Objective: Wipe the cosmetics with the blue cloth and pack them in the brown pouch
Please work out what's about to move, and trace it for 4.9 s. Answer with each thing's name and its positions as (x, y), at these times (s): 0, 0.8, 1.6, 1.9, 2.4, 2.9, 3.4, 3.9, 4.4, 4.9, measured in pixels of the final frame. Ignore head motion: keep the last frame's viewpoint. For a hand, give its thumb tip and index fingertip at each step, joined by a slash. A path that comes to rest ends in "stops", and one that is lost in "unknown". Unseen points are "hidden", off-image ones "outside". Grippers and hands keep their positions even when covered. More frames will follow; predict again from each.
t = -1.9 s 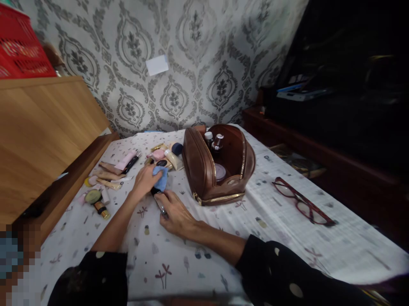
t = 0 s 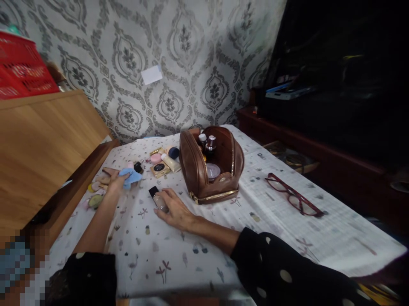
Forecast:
blue cloth: (130, 177) (160, 184) (148, 177) (143, 175) (139, 175) (164, 185) (158, 184) (159, 185) (158, 193) (157, 191)
pale pink tube with silver cap: (128, 167) (170, 192) (157, 188) (156, 187) (156, 184) (160, 169) (165, 177) (168, 186) (168, 193) (166, 193)
left hand: (134, 171)/(128, 173) (163, 178)/(159, 176) unknown
right hand: (156, 212)/(154, 195) (164, 197)/(163, 187) (167, 191)/(166, 185) (163, 190)/(165, 187) (162, 191)/(164, 189) (169, 177)/(165, 189) (170, 176)/(161, 203) (165, 185)/(167, 191) (163, 188)/(166, 187) (158, 200)/(161, 183)

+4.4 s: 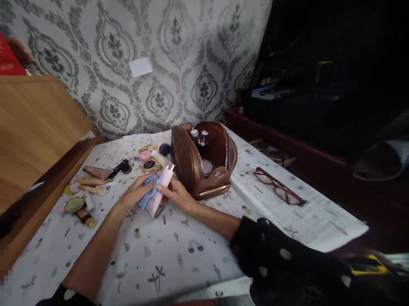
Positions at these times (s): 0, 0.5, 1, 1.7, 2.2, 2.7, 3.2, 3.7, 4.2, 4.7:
blue cloth: (149, 191) (149, 188) (144, 185) (167, 175) (203, 141) (203, 141) (202, 141) (202, 141) (201, 138) (192, 133)
pale pink tube with silver cap: (161, 190) (157, 190) (157, 193) (202, 159) (241, 127) (215, 141) (207, 147) (207, 149) (206, 150) (206, 144)
left hand: (161, 184)/(160, 181) (160, 178)/(159, 176) (152, 170)/(152, 162) (171, 156)/(170, 158) (199, 134)/(209, 134) (200, 138)/(208, 137) (193, 134)/(198, 134) (200, 134)/(200, 133) (201, 143)/(200, 144) (191, 128)/(194, 128)
right hand: (155, 185)/(158, 184) (149, 198)/(152, 180) (150, 204)/(148, 182) (221, 151)/(218, 154) (249, 119)/(253, 125) (219, 134)/(217, 134) (213, 138)/(204, 132) (206, 138)/(203, 129) (202, 140)/(201, 132) (221, 120)/(212, 121)

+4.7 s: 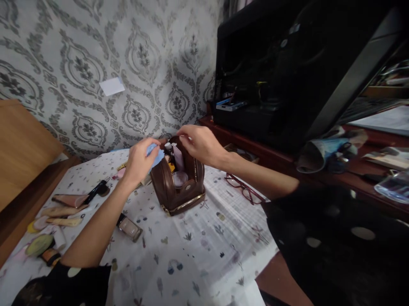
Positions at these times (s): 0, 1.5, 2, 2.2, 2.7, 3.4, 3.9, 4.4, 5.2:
blue cloth: (155, 155) (111, 211) (116, 206) (126, 195) (120, 198) (113, 271) (113, 271) (100, 258) (117, 212)
square gold and black compact: hidden (128, 184) (128, 184) (128, 184) (120, 194) (115, 223) (123, 226) stops
foundation bottle with black cap: (129, 227) (125, 224) (127, 218) (128, 215) (126, 215) (133, 203) stops
left hand: (158, 147)/(162, 146) (114, 199)/(116, 200) (116, 196)/(119, 194) (130, 188)/(124, 181) (125, 193)/(113, 190) (119, 221)/(115, 217) (119, 226)/(118, 213) (95, 248)/(94, 242) (124, 201)/(122, 209)
right hand: (183, 138)/(177, 139) (128, 233)/(126, 218) (134, 225)/(128, 213) (136, 221)/(131, 215) (139, 222)/(132, 214) (141, 227)/(131, 214) (130, 223)/(127, 215) (120, 244)/(121, 228) (128, 232)/(127, 219)

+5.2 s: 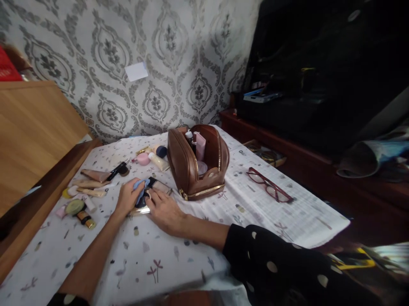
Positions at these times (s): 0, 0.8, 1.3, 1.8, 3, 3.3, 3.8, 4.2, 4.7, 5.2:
blue cloth: (141, 189) (129, 193) (127, 188) hidden (121, 195) (121, 193) (124, 193) (134, 187) (132, 189) (140, 189)
square gold and black compact: (142, 203) (141, 203) (143, 194) hidden (139, 197) (140, 197) (144, 193) (145, 191) (146, 190) (150, 193)
left hand: (145, 181)/(143, 188) (134, 181)/(137, 177) (131, 190)/(138, 172) unknown
right hand: (148, 208)/(147, 198) (141, 217)/(139, 197) (139, 202)/(142, 187) (146, 209)/(144, 190) (144, 205)/(141, 189) (146, 204)/(142, 190) (153, 197)/(147, 191) (153, 198)/(146, 189) (151, 196)/(150, 190) (150, 195)/(150, 192)

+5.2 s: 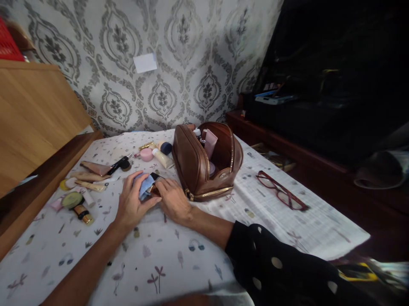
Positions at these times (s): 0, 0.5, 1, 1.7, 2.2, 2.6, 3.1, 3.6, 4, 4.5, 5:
blue cloth: (145, 186) (141, 186) (141, 185) (155, 182) (145, 182) (146, 181) (142, 178) (143, 180) (140, 198) (128, 207) (135, 202)
square gold and black compact: (154, 190) (154, 188) (156, 189) (161, 190) (155, 187) (158, 188) (155, 186) (154, 186) (147, 186) (148, 193) (147, 195)
left hand: (156, 192)/(149, 175) (144, 182)/(147, 177) (143, 185)/(146, 176) (152, 190)/(158, 178) (140, 184)/(146, 173) (147, 189)/(155, 178) (143, 187)/(153, 174) (143, 187)/(153, 175) (132, 183)/(141, 176) (135, 189)/(141, 186) (142, 186)/(144, 181)
right hand: (153, 193)/(153, 189) (154, 193)/(152, 186) (153, 192)/(152, 189) (156, 193)/(154, 185) (152, 192)/(151, 185) (156, 193)/(150, 185) (154, 193)/(149, 184) (154, 192)/(149, 184) (154, 194)/(147, 184) (156, 195)/(150, 176) (153, 193)/(146, 183)

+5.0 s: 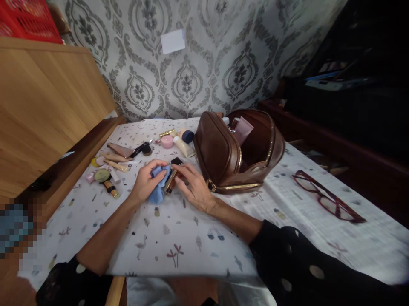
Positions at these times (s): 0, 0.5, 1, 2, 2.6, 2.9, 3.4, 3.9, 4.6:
blue cloth: (158, 185) (155, 177) (159, 175) (155, 180) (156, 185) (158, 184) (155, 177) hidden hidden
square gold and black compact: (170, 180) (164, 185) (164, 189) (173, 168) (171, 171) (171, 169) (171, 172) (198, 164) (256, 128)
left hand: (165, 170)/(167, 167) (159, 162)/(162, 164) (163, 163)/(157, 176) (166, 166)/(167, 163) (160, 160)/(164, 169) (160, 159)/(168, 169) (160, 161)/(162, 164) unknown
right hand: (176, 179)/(169, 168) (173, 187)/(166, 184) (169, 186)/(164, 174) (175, 171)/(178, 168) (169, 178)/(174, 167) (169, 179)/(173, 164) (172, 177)/(173, 170) (206, 162)/(205, 164) (262, 124)/(265, 132)

